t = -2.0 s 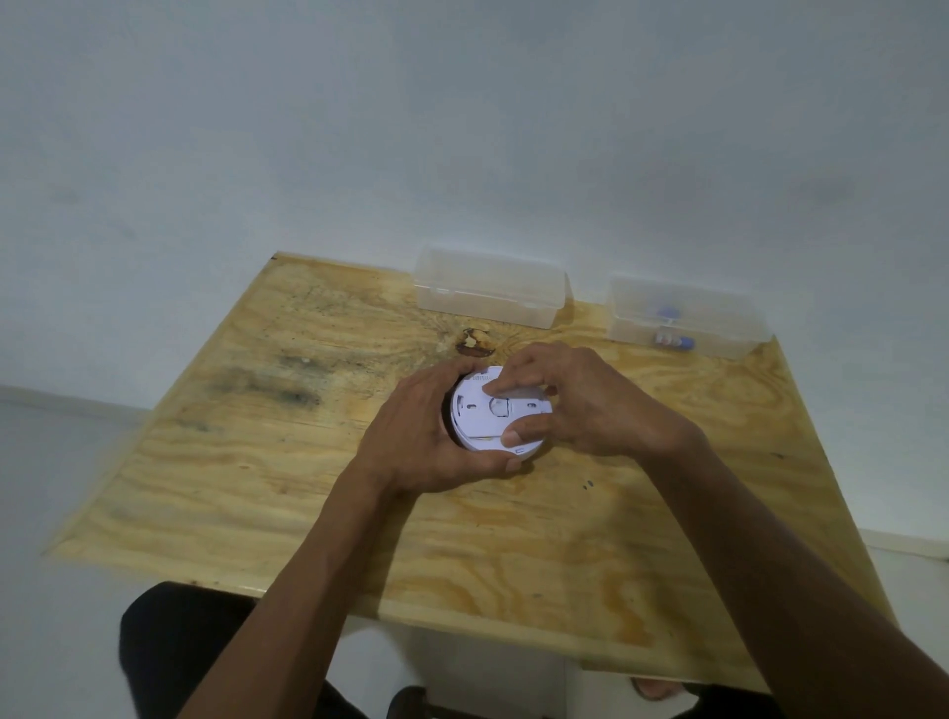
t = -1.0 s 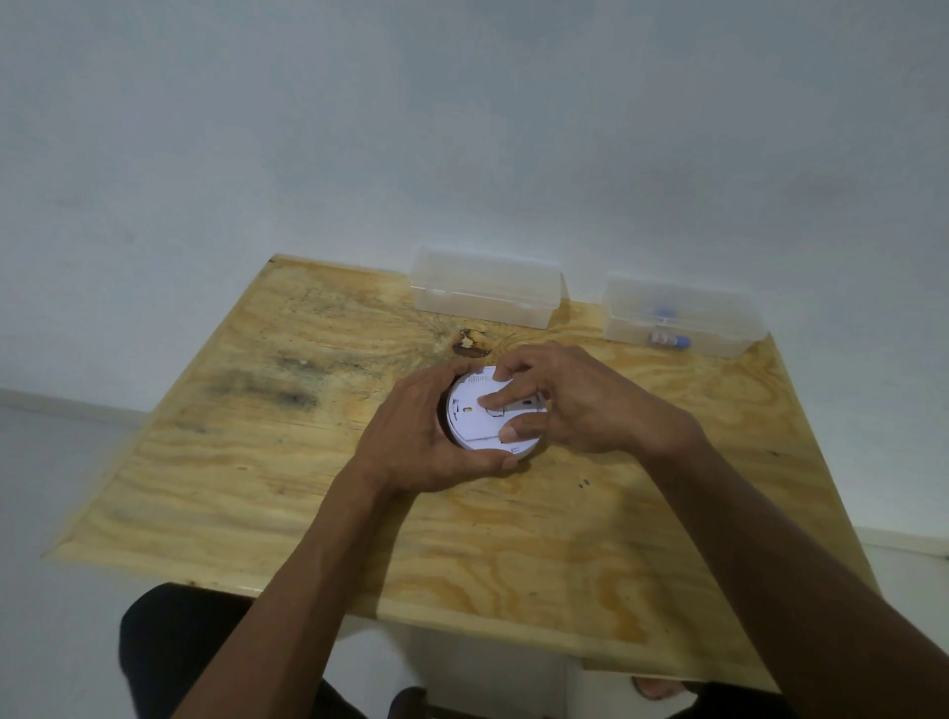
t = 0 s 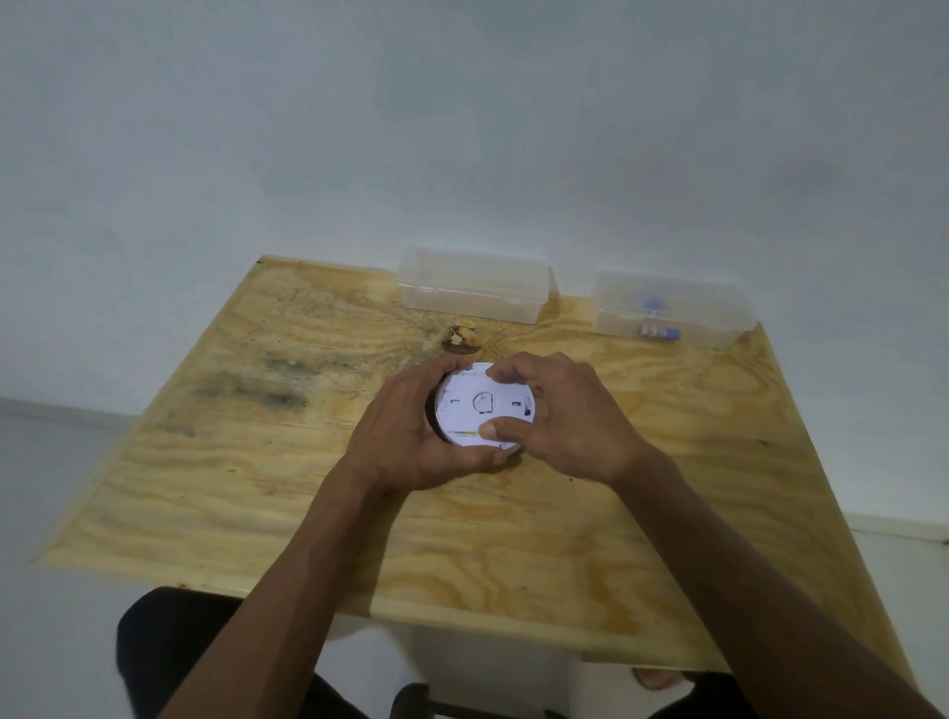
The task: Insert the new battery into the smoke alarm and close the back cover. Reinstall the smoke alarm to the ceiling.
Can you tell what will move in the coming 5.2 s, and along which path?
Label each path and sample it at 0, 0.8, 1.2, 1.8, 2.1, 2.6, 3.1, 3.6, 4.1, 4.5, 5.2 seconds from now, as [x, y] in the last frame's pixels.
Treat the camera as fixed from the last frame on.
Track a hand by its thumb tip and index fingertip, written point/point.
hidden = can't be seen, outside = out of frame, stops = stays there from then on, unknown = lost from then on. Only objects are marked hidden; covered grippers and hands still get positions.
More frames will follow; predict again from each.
round white smoke alarm: [482, 411] [486, 411] [483, 410] [495, 402] [524, 387] [550, 393] [544, 386] [539, 385] stops
left hand: [511, 449]/[481, 364] [509, 454]/[482, 368] [508, 456]/[489, 367] [498, 405]/[486, 382] [481, 378]/[494, 362] [513, 390]/[517, 364] [507, 390]/[511, 366] [502, 386]/[507, 362] stops
right hand: [483, 425]/[490, 366] [495, 429]/[498, 369] [493, 422]/[488, 381] [498, 431]/[501, 375] [546, 401]/[545, 372] [592, 397]/[577, 373] [586, 390]/[573, 369] [580, 388]/[569, 370] [580, 388]/[574, 367] stops

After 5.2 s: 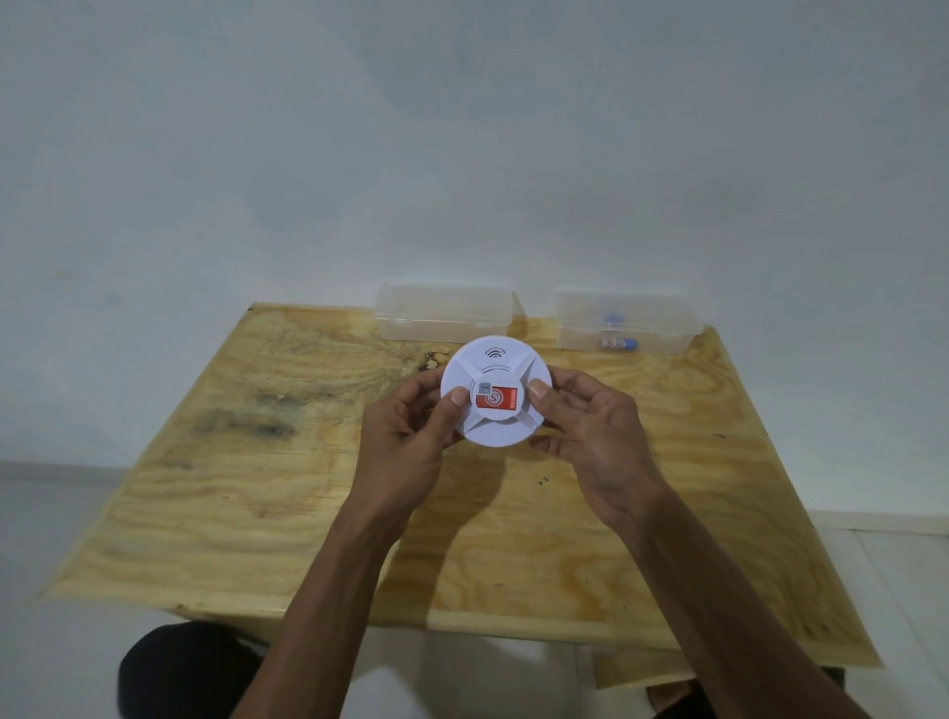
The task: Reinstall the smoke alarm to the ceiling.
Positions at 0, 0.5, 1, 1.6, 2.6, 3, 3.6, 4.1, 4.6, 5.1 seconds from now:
round white smoke alarm: [495, 390] [490, 384] [489, 379] [488, 380] [488, 378] [485, 377] [485, 305] [506, 47] outside hidden
left hand: [463, 393]/[465, 372] [457, 395]/[454, 361] [456, 390]/[453, 364] [453, 390]/[452, 362] [454, 390]/[453, 363] [451, 387]/[449, 360] [452, 317]/[454, 294] [445, 58]/[449, 46] outside unknown
right hand: [531, 387]/[527, 372] [528, 403]/[526, 380] [529, 399]/[529, 377] [525, 398]/[527, 377] [527, 397]/[528, 374] [522, 393]/[524, 369] [521, 322]/[523, 297] [564, 56]/[569, 35] unknown

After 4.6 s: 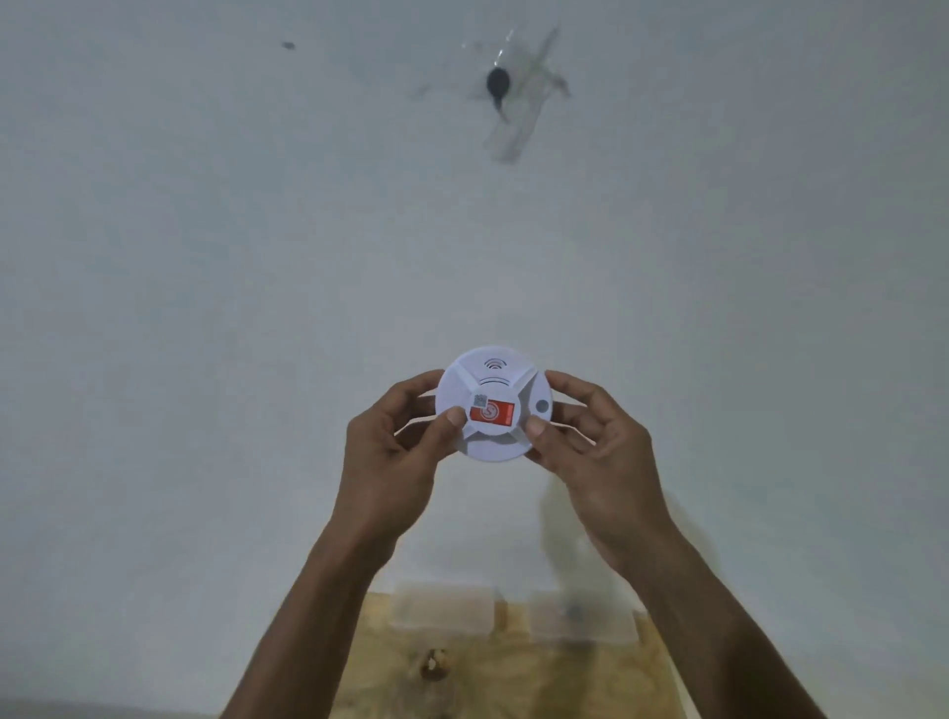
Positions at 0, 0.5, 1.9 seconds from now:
round white smoke alarm: [494, 403] [516, 174] [498, 93]
left hand: [457, 412]/[455, 377] [476, 181]/[459, 158] [467, 97]/[453, 79]
right hand: [531, 423]/[543, 378] [558, 187]/[574, 149] [536, 87]/[547, 51]

